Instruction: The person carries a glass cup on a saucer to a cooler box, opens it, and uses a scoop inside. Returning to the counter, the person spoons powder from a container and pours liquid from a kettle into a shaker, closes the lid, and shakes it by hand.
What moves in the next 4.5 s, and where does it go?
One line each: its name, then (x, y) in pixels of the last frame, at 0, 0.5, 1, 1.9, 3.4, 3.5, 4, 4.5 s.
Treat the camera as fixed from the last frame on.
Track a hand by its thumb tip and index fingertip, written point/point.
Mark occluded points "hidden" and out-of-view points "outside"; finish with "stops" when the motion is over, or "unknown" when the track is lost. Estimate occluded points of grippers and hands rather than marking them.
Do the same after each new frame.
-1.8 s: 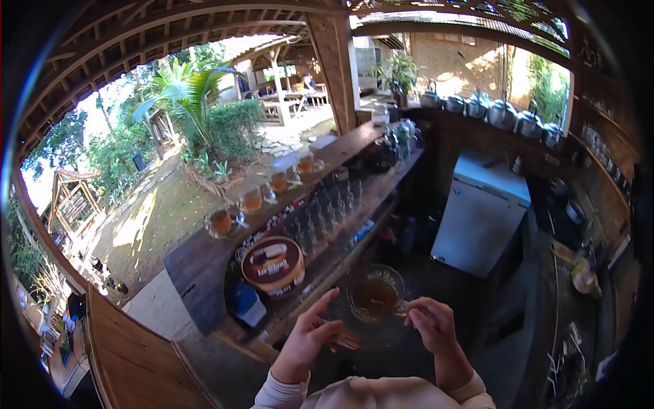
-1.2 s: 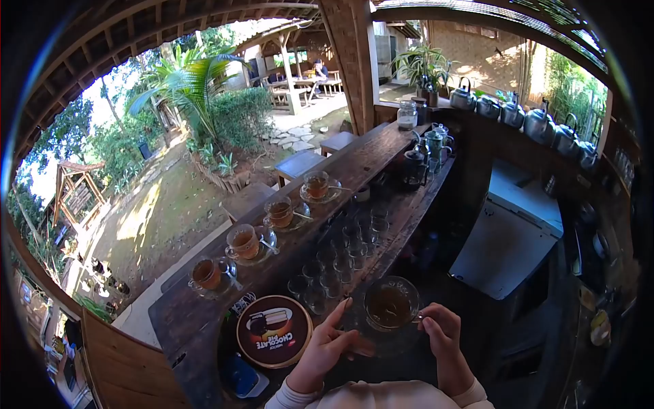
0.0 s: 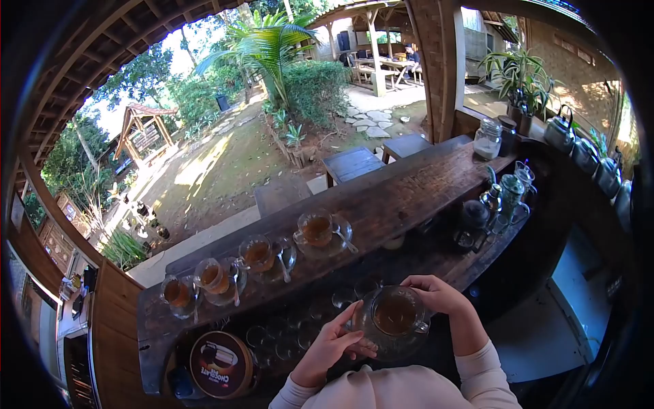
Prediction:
glass cup of tea: (396, 313) (393, 269) (406, 227) (386, 202) (380, 203) stops
clear glass saucer: (388, 329) (387, 284) (398, 243) (379, 212) (375, 212) (375, 213) (376, 205) (375, 205)
left hand: (360, 331)/(360, 305) (359, 282)/(358, 263) (361, 244)/(372, 240) (355, 222)/(367, 224) (363, 217)/(365, 219) (365, 218)/(364, 218) (372, 217)/(371, 212) (375, 218)/(371, 211)
right hand: (405, 290)/(399, 291) (393, 256)/(384, 255) (413, 221)/(408, 224) (399, 203)/(400, 207) (396, 208)/(399, 205) (398, 209)/(401, 203) (388, 211)/(387, 187) (385, 213)/(384, 190)

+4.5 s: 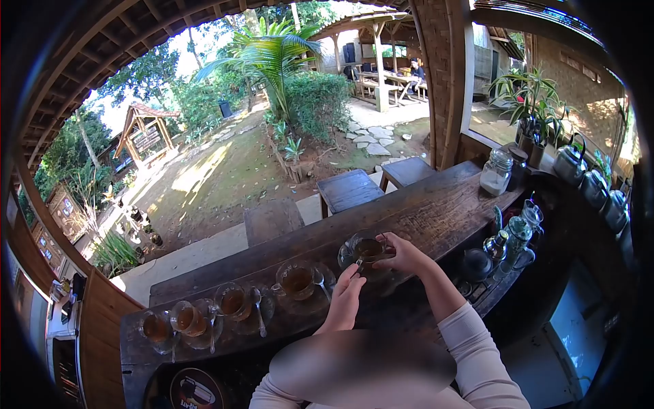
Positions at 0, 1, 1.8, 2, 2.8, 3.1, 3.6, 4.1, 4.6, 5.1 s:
metal teaspoon: hidden hidden hidden hidden hidden hidden hidden (536, 137) (540, 124) hidden
left hand: (362, 278)/(359, 265) (352, 276)/(344, 264) (329, 314)/(339, 290) (339, 325)/(352, 300) (530, 239)/(531, 229) (550, 203)/(549, 201) (538, 167)/(538, 165) (527, 169)/(528, 168) (532, 173)/(535, 170) (521, 207)/(513, 194)
right hand: (375, 267)/(377, 239) (363, 272)/(375, 245) (373, 308)/(388, 268) (377, 321)/(382, 286) (553, 253)/(551, 235) (570, 215)/(572, 203) (540, 144)/(541, 139) (538, 139)/(537, 138) (541, 131)/(538, 123) (534, 214)/(536, 199)

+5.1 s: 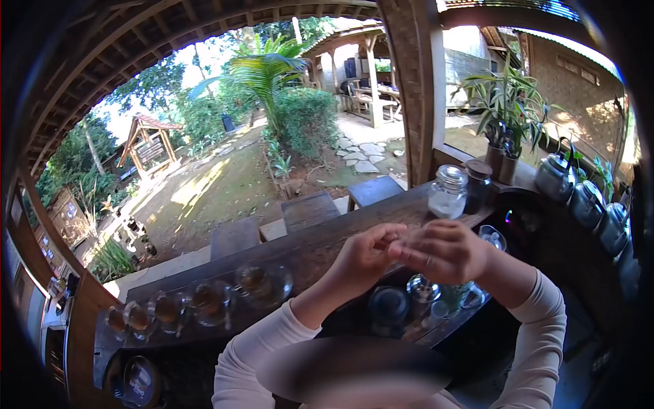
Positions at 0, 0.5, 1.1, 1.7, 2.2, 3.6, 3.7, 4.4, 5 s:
metal teaspoon: hidden hidden (205, 335) (284, 270) (281, 290) stops
left hand: (404, 251)/(402, 231) (225, 341)/(225, 334) (213, 339)/(215, 328) (281, 324)/(288, 312) (268, 316)/(268, 304) (281, 319)/(288, 309) (281, 318)/(289, 309) (254, 360)/(268, 347) (283, 372)/(298, 361)
right hand: (412, 264)/(397, 246) (208, 351)/(173, 338) (207, 336)/(190, 324) (287, 277)/(291, 277) (281, 290)/(285, 286) (281, 290)/(285, 283) (280, 291)/(284, 284) (326, 316)/(333, 286) (379, 330)/(388, 291)

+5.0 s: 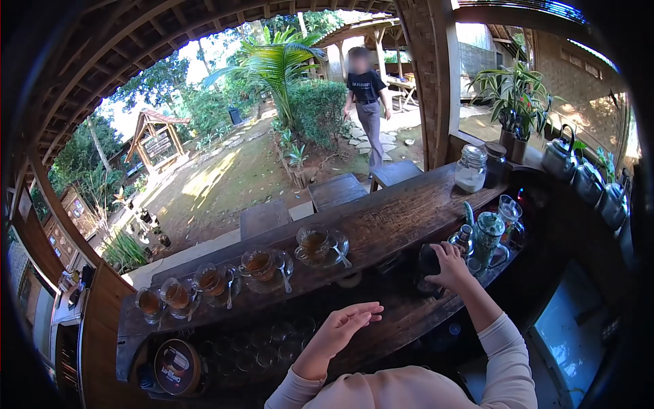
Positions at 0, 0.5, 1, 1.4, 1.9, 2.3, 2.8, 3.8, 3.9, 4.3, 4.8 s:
steel cocktail shaker body: (460, 246) (460, 246) (460, 246) (460, 246) (460, 246) (460, 247) (458, 246) (408, 268) (392, 283) (355, 321) (353, 321)
steel cocktail shaker lid: (464, 235) (464, 235) (464, 235) (464, 235) (464, 235) (464, 236) (462, 237) (437, 242) (413, 264) (364, 304) (373, 304)
left hand: (367, 314)/(377, 304) (358, 318)/(369, 309) (350, 318)/(363, 310) (347, 316)/(360, 309) (345, 316)/(356, 309) (358, 313)/(370, 307) (352, 316)/(363, 308) (339, 321)/(346, 310) (342, 324)/(343, 305) (364, 342)/(345, 295) (364, 339)/(345, 294)
right hand: (429, 280)/(435, 244) (426, 277)/(434, 243) (425, 276)/(433, 245) (422, 274)/(432, 239) (475, 234)/(485, 220) (458, 254)/(474, 225) (451, 257)/(465, 226) (422, 287)/(442, 235) (404, 306)/(411, 257) (368, 338)/(362, 294) (360, 327)/(362, 280)

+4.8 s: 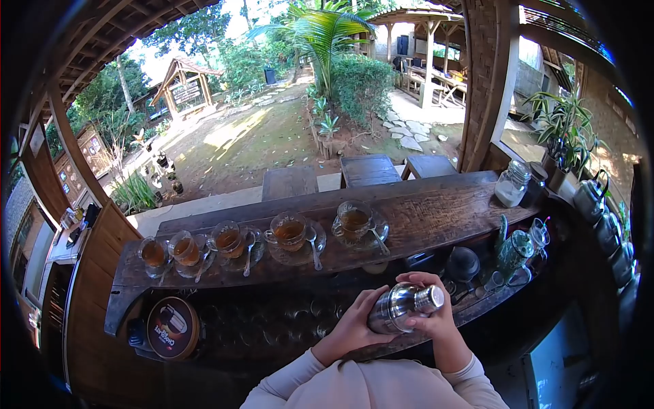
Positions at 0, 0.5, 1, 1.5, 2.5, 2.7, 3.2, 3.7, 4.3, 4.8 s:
steel cocktail shaker body: (386, 314) (385, 316) (385, 316) (381, 311) (377, 312) (375, 310) (375, 311) (371, 329) (376, 345) (371, 325)
steel cocktail shaker lid: (417, 302) (417, 305) (416, 301) (406, 292) (413, 300) (410, 298) (407, 291) (410, 315) (412, 332) (405, 308)
left hand: (396, 337)/(388, 285) (395, 337)/(387, 286) (394, 338)/(385, 288) (394, 335)/(379, 282) (387, 329)/(375, 286) (384, 327)/(372, 283) (393, 330)/(373, 276) (384, 350)/(380, 292) (380, 364)/(384, 310) (384, 345)/(370, 289)
right hand: (404, 326)/(415, 275) (407, 308)/(410, 288) (408, 307)/(408, 287) (396, 318)/(425, 268) (416, 298)/(409, 283) (417, 294)/(408, 281) (404, 302)/(401, 268) (406, 332)/(391, 310) (405, 350)/(393, 327) (393, 316)/(403, 288)

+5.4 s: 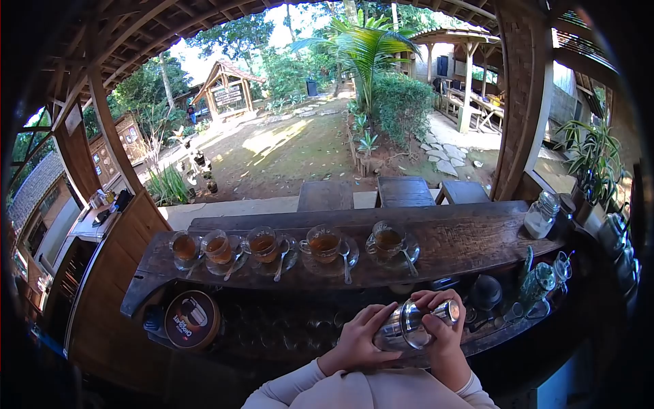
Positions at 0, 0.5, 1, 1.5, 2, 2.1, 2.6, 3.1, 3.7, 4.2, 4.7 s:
steel cocktail shaker body: (391, 329) (394, 326) (398, 324) (402, 327) (410, 331) (410, 330) (417, 334) (419, 329) (420, 323) stops
steel cocktail shaker lid: (428, 319) (430, 312) (430, 304) (435, 308) (470, 314) (480, 315) (445, 316) (435, 310) stops
left hand: (401, 352)/(396, 302) (402, 347)/(397, 298) (406, 345)/(396, 295) (409, 348)/(400, 298) (410, 360)/(402, 307) (412, 359)/(401, 307) (420, 357)/(409, 319) (425, 348)/(409, 317) (428, 342)/(407, 315) (406, 355)/(398, 336) (392, 366)/(397, 357)
right hand: (426, 320)/(432, 304) (427, 311)/(431, 297) (428, 300)/(431, 290) (430, 306)/(433, 295) (480, 314)/(483, 298) (487, 315)/(490, 301) (434, 313)/(439, 309) (424, 309)/(433, 304) (430, 311)/(438, 300) (433, 313)/(443, 301) (454, 323)/(458, 315)

